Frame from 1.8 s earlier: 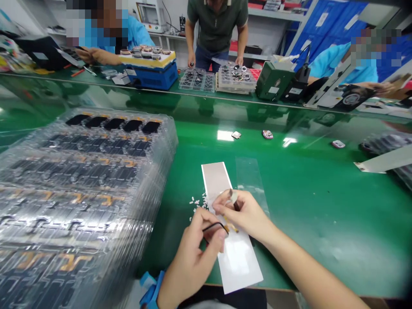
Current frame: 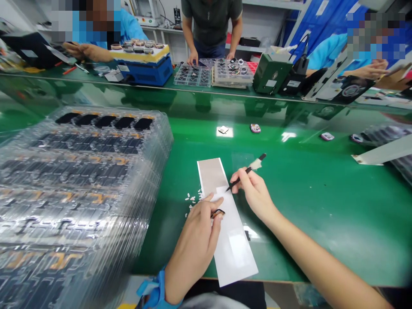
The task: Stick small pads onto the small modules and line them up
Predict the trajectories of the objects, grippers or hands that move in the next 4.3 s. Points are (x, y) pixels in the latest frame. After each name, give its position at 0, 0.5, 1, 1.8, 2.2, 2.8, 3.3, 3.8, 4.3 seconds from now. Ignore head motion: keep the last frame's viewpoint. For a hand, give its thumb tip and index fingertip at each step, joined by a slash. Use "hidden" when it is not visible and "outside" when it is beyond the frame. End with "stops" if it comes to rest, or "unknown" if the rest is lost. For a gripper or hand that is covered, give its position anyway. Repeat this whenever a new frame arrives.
black tweezers with taped grip: (246, 173) (238, 176) (241, 176) (274, 180) (274, 217) (273, 220) (273, 220) (290, 243) (298, 231)
small black module with flex cable: (217, 214) (218, 212) (219, 212) (215, 206) (221, 215) (221, 215) (221, 215) (225, 221) (216, 217)
small grey square pad: hidden hidden hidden (231, 192) (226, 219) (225, 220) (225, 221) (230, 226) hidden
left hand: (219, 214)/(224, 210) (219, 212)/(225, 204) (220, 213)/(226, 206) (217, 206)/(220, 207) (220, 207)/(225, 211) (220, 210)/(226, 215) (219, 209)/(224, 217) (223, 210)/(225, 219) (220, 209)/(216, 218)
right hand: (237, 170)/(232, 181) (225, 178)/(228, 179) (226, 179)/(229, 180) (250, 182)/(254, 182) (251, 211)/(255, 213) (248, 213)/(253, 215) (247, 213)/(252, 215) (261, 227)/(269, 231) (276, 219)/(283, 223)

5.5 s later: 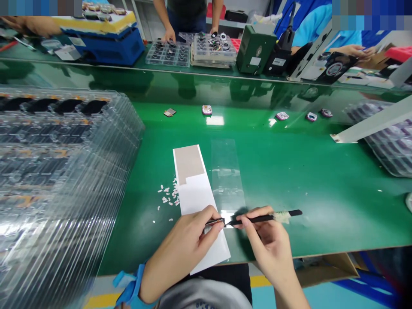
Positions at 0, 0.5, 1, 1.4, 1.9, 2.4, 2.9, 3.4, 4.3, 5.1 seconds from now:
black tweezers with taped grip: (264, 218) (267, 217) (306, 248) (283, 230) (269, 226) (265, 222) (264, 222) (263, 222) (262, 221) (262, 225)
small black module with flex cable: (214, 223) (214, 226) (212, 232) (198, 224) (174, 209) (170, 204) stops
left hand: (221, 222)/(219, 231) (221, 226)/(224, 228) (219, 220)/(231, 211) (213, 213)/(227, 193) (207, 212)/(214, 179) (204, 210)/(211, 178) stops
right hand: (243, 218)/(242, 222) (247, 217)/(248, 218) (268, 232)/(279, 237) (247, 218)/(257, 223) (237, 214)/(244, 218) (234, 211)/(241, 215) (235, 211)/(240, 215) (234, 212)/(240, 215) (234, 211)/(239, 215) (230, 213)/(235, 218)

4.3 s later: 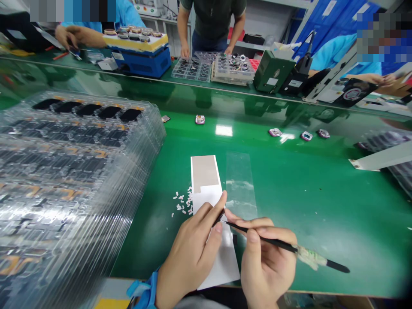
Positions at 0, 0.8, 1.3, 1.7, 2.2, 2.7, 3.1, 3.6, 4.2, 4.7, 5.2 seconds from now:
black tweezers with taped grip: (285, 245) (285, 250) (287, 249) (286, 253) (238, 205) (245, 125) (236, 157) (245, 180) (236, 266) (216, 259) (208, 252)
small black module with flex cable: (219, 217) (217, 218) (216, 222) (218, 223) (202, 210) (235, 127) (204, 125) stops
small black module with flex cable: (46, 104) (46, 104) (46, 104) (46, 104) (46, 104) (46, 104) (42, 104) (35, 99) (193, 233) (187, 222) (188, 222)
left hand: (218, 222)/(227, 192) (218, 223)/(226, 193) (219, 223)/(229, 195) (219, 222)/(230, 195) (205, 204)/(203, 181) unknown
right hand: (253, 230)/(261, 236) (248, 232)/(256, 239) (253, 232)/(261, 238) (247, 234)/(255, 241) (215, 191)/(222, 201) (239, 128)/(243, 130) (229, 159)/(233, 162) (236, 180)/(238, 183) (208, 249)/(208, 235) (213, 225)/(205, 223) (208, 221)/(199, 213)

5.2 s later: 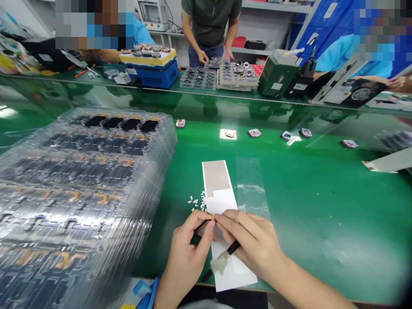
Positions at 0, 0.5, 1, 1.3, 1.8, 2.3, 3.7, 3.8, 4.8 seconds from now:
black tweezers with taped grip: (227, 254) (218, 198) (239, 205) (243, 207) (241, 218) (252, 184) (285, 226) (282, 225) (282, 230)
small black module with flex cable: (204, 226) (218, 241) (208, 227) (208, 226) (208, 228) (214, 223) (218, 222) stops
left hand: (212, 222)/(216, 226) (223, 241)/(227, 245) (210, 225)/(208, 229) (211, 225)/(209, 226) (209, 222)/(210, 228) (214, 223)/(217, 225) (227, 219)/(222, 220) (226, 220)/(223, 220) (220, 213)/(217, 220)
right hand: (224, 224)/(215, 217) (215, 202)/(213, 205) (210, 218)/(217, 223) (214, 223)/(219, 231) (217, 223)/(224, 234) (241, 182)/(231, 195) (260, 218)/(267, 219) (259, 218)/(265, 220) (260, 221)/(266, 225)

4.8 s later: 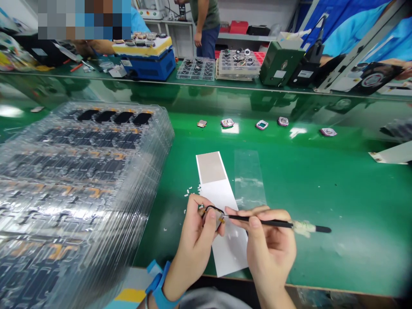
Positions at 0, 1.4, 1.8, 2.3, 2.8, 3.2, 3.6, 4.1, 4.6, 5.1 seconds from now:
black tweezers with taped grip: (277, 223) (291, 234) (337, 254) (342, 268) (318, 262) (309, 257) (306, 253) (306, 252) (309, 256) (307, 258)
small black module with flex cable: (214, 215) (243, 231) (244, 230) (238, 230) (233, 222) (232, 218) stops
left hand: (214, 206)/(211, 213) (244, 232)/(243, 236) (246, 227)/(251, 232) (243, 225)/(253, 232) (235, 221)/(245, 196) (233, 222)/(241, 192) (232, 220)/(241, 190) (232, 221)/(240, 190) stops
right hand: (255, 214)/(260, 218) (267, 231)/(266, 233) (302, 238)/(308, 242) (286, 244)/(301, 251) (269, 239)/(284, 243) (263, 233)/(277, 239) (263, 232)/(276, 237) (264, 231)/(276, 235) (264, 234)/(276, 237) (259, 235)/(271, 241)

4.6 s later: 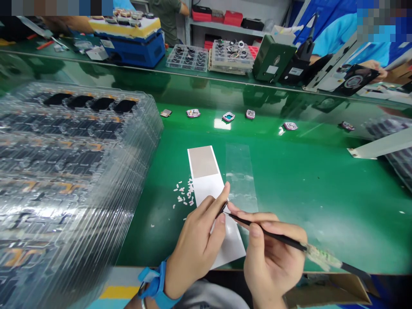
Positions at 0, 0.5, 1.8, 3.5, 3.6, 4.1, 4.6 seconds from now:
black tweezers with taped grip: (295, 244) (293, 246) (293, 248) (257, 123) (257, 128) (248, 164) (246, 170)
small black module with flex cable: (221, 209) (220, 211) (223, 214) (254, 111) stops
small black module with flex cable: (57, 100) (57, 100) (57, 100) (57, 100) (57, 100) (68, 103) (59, 102)
right hand: (253, 225)/(265, 228) (248, 226)/(260, 232) (251, 227)/(260, 235) (252, 125)/(256, 127) (253, 132)/(255, 132) (245, 163)/(243, 163) (243, 170)/(241, 170)

